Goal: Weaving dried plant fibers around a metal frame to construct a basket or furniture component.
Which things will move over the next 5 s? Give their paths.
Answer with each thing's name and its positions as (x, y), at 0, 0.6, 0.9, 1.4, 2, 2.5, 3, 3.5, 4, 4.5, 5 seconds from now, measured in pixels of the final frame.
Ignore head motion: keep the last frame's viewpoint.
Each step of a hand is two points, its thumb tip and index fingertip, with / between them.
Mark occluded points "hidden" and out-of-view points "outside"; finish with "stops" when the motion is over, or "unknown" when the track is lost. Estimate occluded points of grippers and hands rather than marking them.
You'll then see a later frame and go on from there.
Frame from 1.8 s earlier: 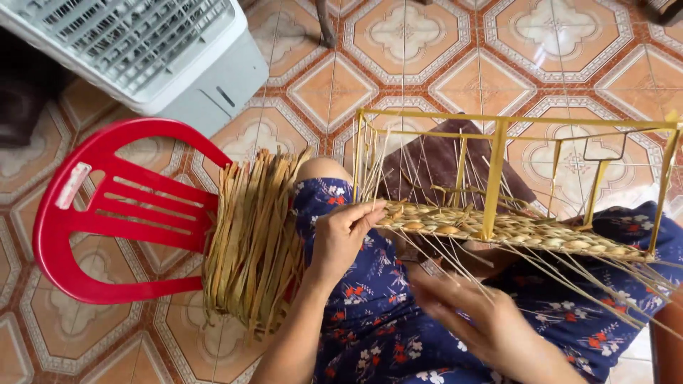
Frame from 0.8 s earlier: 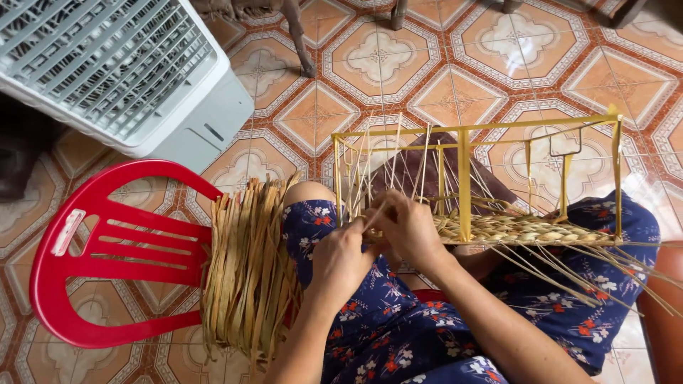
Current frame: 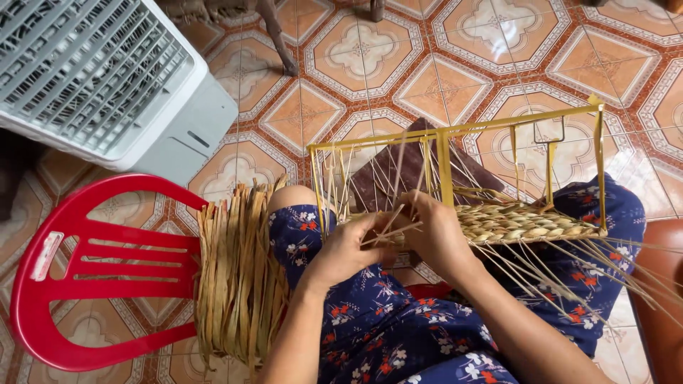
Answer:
yellow metal basket frame with partly woven fibers: (457, 187) (456, 184) (453, 182) (453, 185) (454, 184) (454, 183) (449, 178) (448, 176) (453, 173) stops
left hand: (391, 243)/(396, 223) (381, 220)/(387, 216) (381, 228)/(381, 227) (381, 245)/(381, 236) (386, 245)/(381, 238) (399, 244)/(395, 229) (403, 231)/(393, 228) (406, 238)/(401, 224) (421, 241)/(410, 230) (415, 217)/(409, 222) (411, 214)/(409, 215)
right hand: (394, 219)/(401, 210) (388, 200)/(393, 206) (393, 246)/(397, 234) (388, 252)/(393, 241) (399, 231)/(396, 222) (397, 218)/(395, 202) (445, 299)/(440, 285) (429, 231)/(427, 208) (419, 216)/(418, 192) (428, 222)/(425, 209) (432, 223)/(431, 207)

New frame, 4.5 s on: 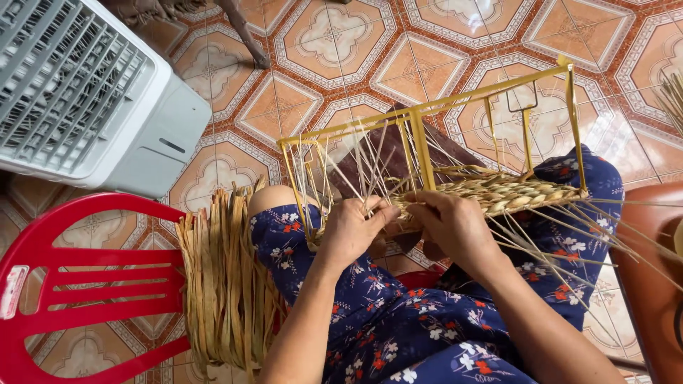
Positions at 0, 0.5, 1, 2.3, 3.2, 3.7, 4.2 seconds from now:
yellow metal basket frame with partly woven fibers: (430, 162) (432, 159) (413, 156) (416, 168) stops
left hand: (397, 210)/(392, 216) (391, 208)/(390, 209) (390, 205)/(383, 209) (449, 233)/(434, 200) (434, 192)/(419, 160) (453, 213)/(438, 210) (447, 201)/(442, 188)
right hand: (410, 214)/(407, 201) (414, 215)/(412, 198) (435, 255)/(431, 233) (435, 182)/(442, 184) (445, 180)/(455, 179) (446, 180)/(448, 169) (451, 183)/(445, 173)

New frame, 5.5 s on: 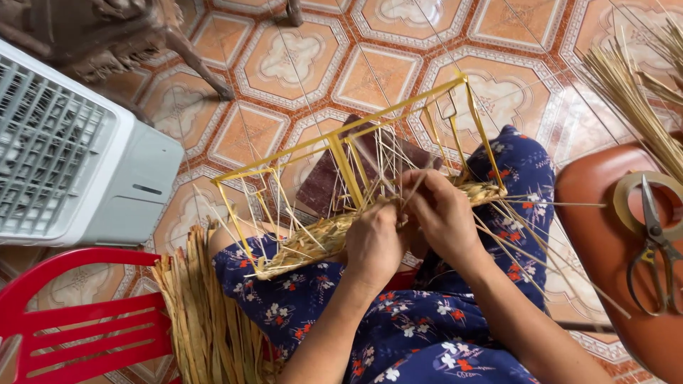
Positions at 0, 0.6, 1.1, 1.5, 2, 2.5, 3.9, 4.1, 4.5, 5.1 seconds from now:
yellow metal basket frame with partly woven fibers: (357, 179) (352, 179) (358, 180) (359, 179) (359, 185) (354, 188) (374, 127) (391, 177) (389, 192) (389, 189)
left hand: (406, 217)/(399, 212) (420, 207)/(418, 198) (426, 189)/(424, 198) (444, 205)/(442, 191) (454, 207)/(447, 208) (432, 227)/(435, 204) (302, 216)/(308, 210) (323, 251)/(322, 247) (311, 294)/(283, 266) (314, 240)/(316, 240)
right hand: (409, 196)/(407, 184) (436, 212)/(447, 204) (432, 179)/(446, 175) (460, 235)/(464, 212) (484, 189)/(487, 175) (468, 179)/(471, 179) (412, 182)/(414, 168) (400, 234)/(400, 223) (399, 251)/(402, 238) (343, 291)/(344, 213)

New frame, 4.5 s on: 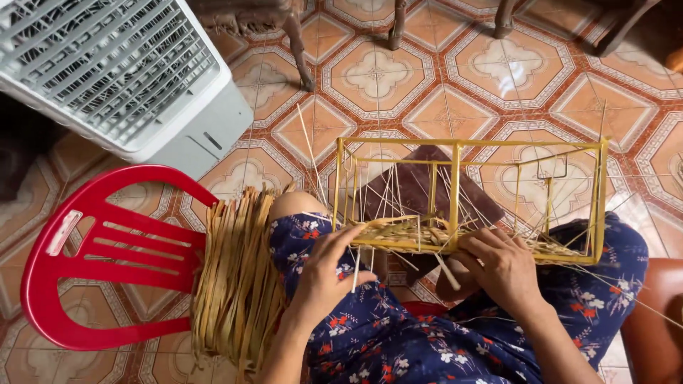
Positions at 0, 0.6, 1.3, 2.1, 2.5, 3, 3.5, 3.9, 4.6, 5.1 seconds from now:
yellow metal basket frame with partly woven fibers: (465, 201) (471, 197) (462, 186) (463, 191) (459, 190) (469, 185) (460, 177) stops
left hand: (370, 264)/(356, 229) (381, 219)/(380, 220) (407, 230)/(396, 224) (409, 208)/(411, 211) (398, 210)/(404, 208) (387, 221)/(394, 201) (400, 242)/(405, 239) (408, 234)/(412, 217) (409, 231)/(404, 225) (412, 227)/(409, 218)
right hand: (456, 258)/(462, 247) (402, 273)/(433, 201) (398, 173)/(392, 172) (436, 208)/(435, 201) (437, 212)/(430, 200) (378, 240)/(368, 236) (364, 229)/(378, 178) (423, 249)/(393, 207) (436, 239)/(440, 230) (451, 238)/(468, 244)

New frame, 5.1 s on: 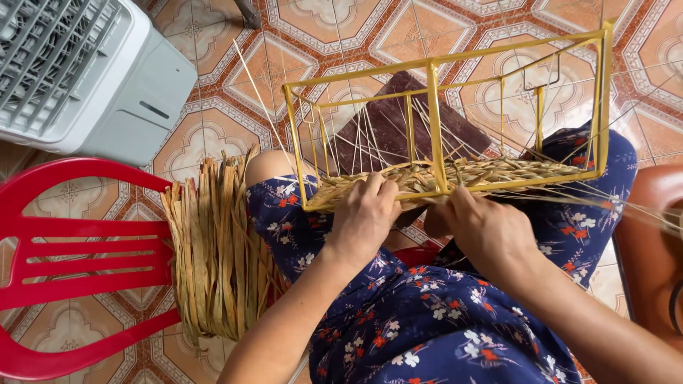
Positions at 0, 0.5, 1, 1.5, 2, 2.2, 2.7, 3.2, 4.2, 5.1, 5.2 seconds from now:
yellow metal basket frame with partly woven fibers: (445, 128) (442, 129) (441, 126) (445, 128) (443, 130) (443, 126) (444, 133) (438, 134) (424, 140) (430, 133) (429, 135)
left hand: (395, 199)/(391, 190) (396, 179)/(388, 182) (377, 134)/(387, 147) (301, 140)/(285, 117) (319, 212)/(320, 200) (323, 229)/(311, 217) (480, 179)/(480, 170) (483, 206)/(481, 172) (490, 177)/(481, 179) (522, 167)/(519, 170) (519, 168)/(517, 171)
right hand: (439, 207)/(458, 212) (427, 212)/(423, 225) (469, 196)/(466, 172) (482, 201)/(474, 182) (522, 310)/(508, 296) (514, 307)/(506, 273) (497, 185)/(503, 165) (491, 160)/(490, 143) (504, 149)/(506, 140) (534, 233)/(548, 211) (538, 220)/(571, 191)

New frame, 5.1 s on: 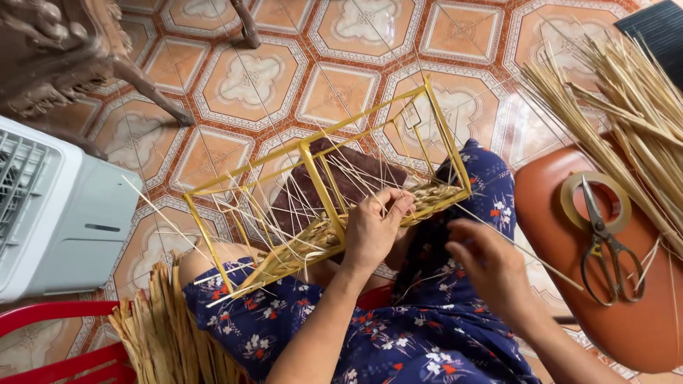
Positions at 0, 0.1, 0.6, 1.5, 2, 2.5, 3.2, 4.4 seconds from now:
left hand: (411, 198)/(413, 199) (410, 199)/(412, 200) (424, 202)/(422, 201) (411, 196)/(412, 192) (434, 211)/(438, 201) (434, 211)/(432, 197) stops
right hand: (448, 249)/(451, 226) (446, 237)/(460, 204) (429, 186)/(431, 183) (411, 164)/(410, 166) (421, 192)/(406, 171) (441, 212)/(413, 190) (454, 203)/(456, 194) (452, 195)/(466, 191)

